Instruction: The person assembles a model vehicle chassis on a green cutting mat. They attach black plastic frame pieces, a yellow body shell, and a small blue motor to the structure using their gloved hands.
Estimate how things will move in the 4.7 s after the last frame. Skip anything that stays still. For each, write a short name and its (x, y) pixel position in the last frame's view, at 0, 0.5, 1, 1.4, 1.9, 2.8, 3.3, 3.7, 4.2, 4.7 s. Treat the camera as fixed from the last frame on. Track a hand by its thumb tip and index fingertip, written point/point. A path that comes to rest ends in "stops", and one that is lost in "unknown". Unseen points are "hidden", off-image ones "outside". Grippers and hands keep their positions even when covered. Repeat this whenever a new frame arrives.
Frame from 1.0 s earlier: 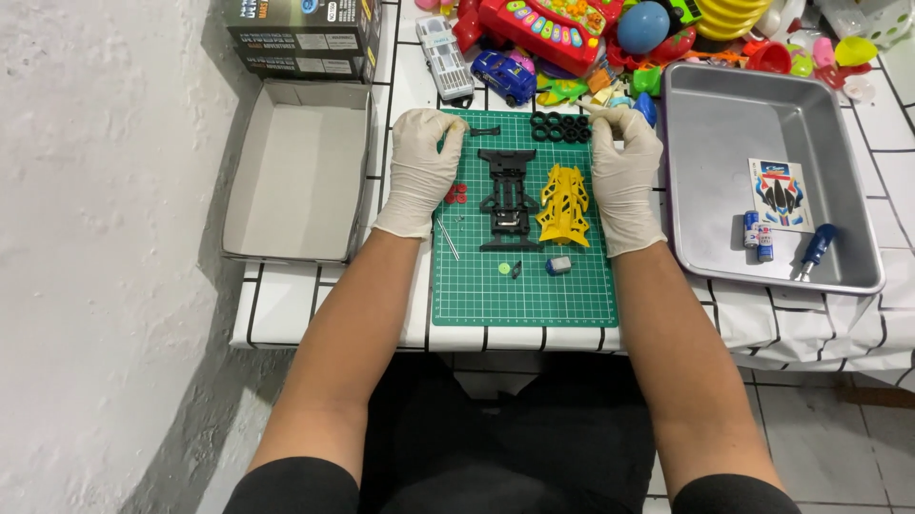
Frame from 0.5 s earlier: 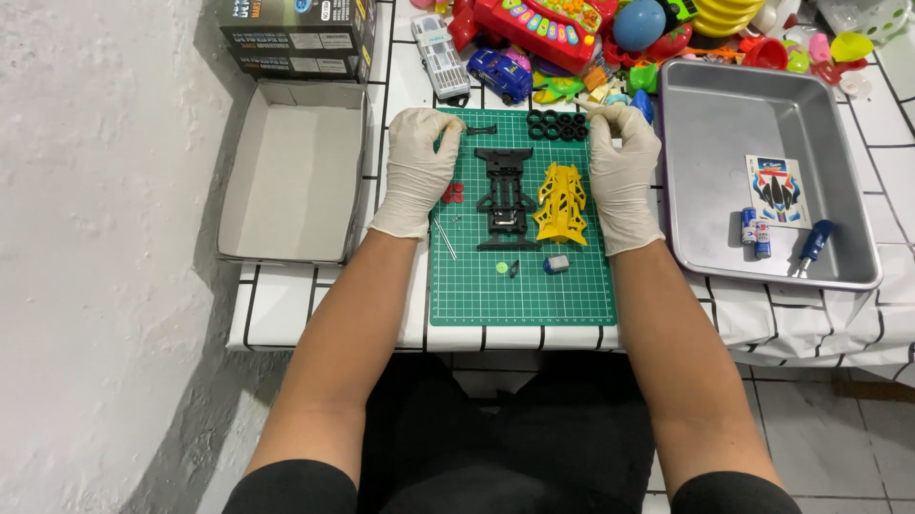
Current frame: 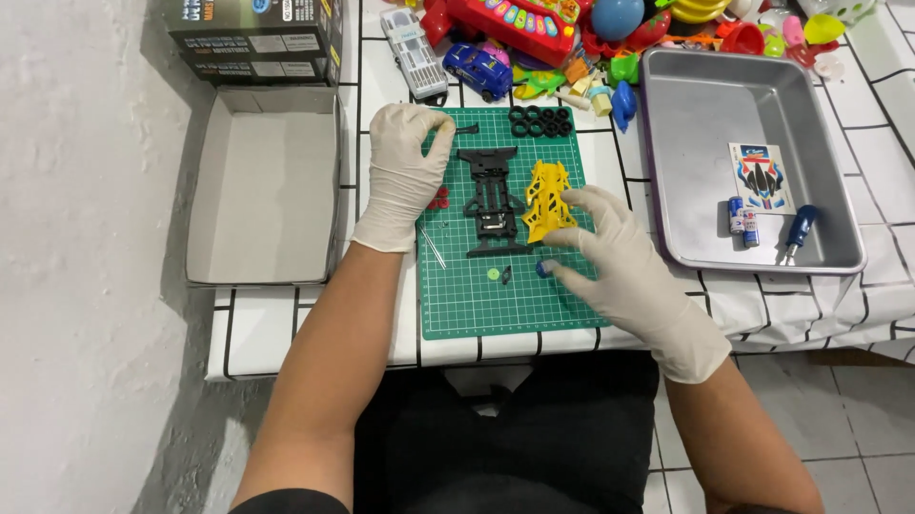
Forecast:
small blue and silver motor: (546, 268) (539, 191) (500, 143) (504, 148) (505, 151) (521, 140) (542, 144) (500, 206) (496, 219) (495, 221)
left hand: (451, 121)/(453, 127) (467, 121)/(469, 100) (498, 147)/(500, 112) (505, 149)/(502, 108) (507, 151)/(502, 127) (480, 157)/(478, 125) (478, 184)/(482, 144) (483, 199)/(488, 156) stops
right hand: (558, 268)/(544, 241) (533, 207)/(533, 173) (495, 142)/(504, 121) (505, 148)/(509, 125) (511, 146)/(511, 123) (521, 146)/(516, 120) (546, 148)/(527, 134) (497, 207)/(490, 193) (494, 222)/(486, 213) (491, 222)/(488, 215)

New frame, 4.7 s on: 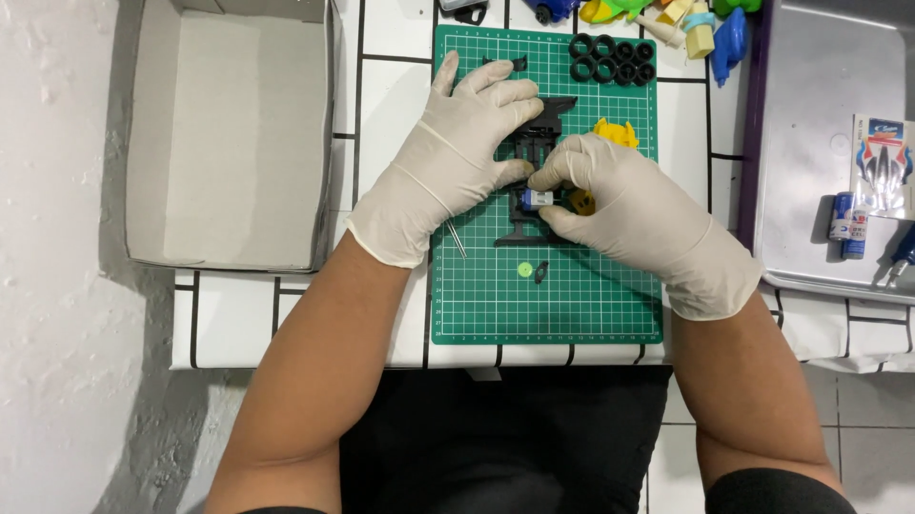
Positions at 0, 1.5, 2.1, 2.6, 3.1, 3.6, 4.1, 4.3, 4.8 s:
right hand: (537, 209)/(533, 198) (546, 206)/(545, 202) (540, 201)/(549, 201) (539, 199)/(549, 205) (539, 205)/(544, 203) (553, 210)/(529, 189) (569, 188)/(549, 181) (571, 186)/(544, 175) (571, 190)/(548, 185)

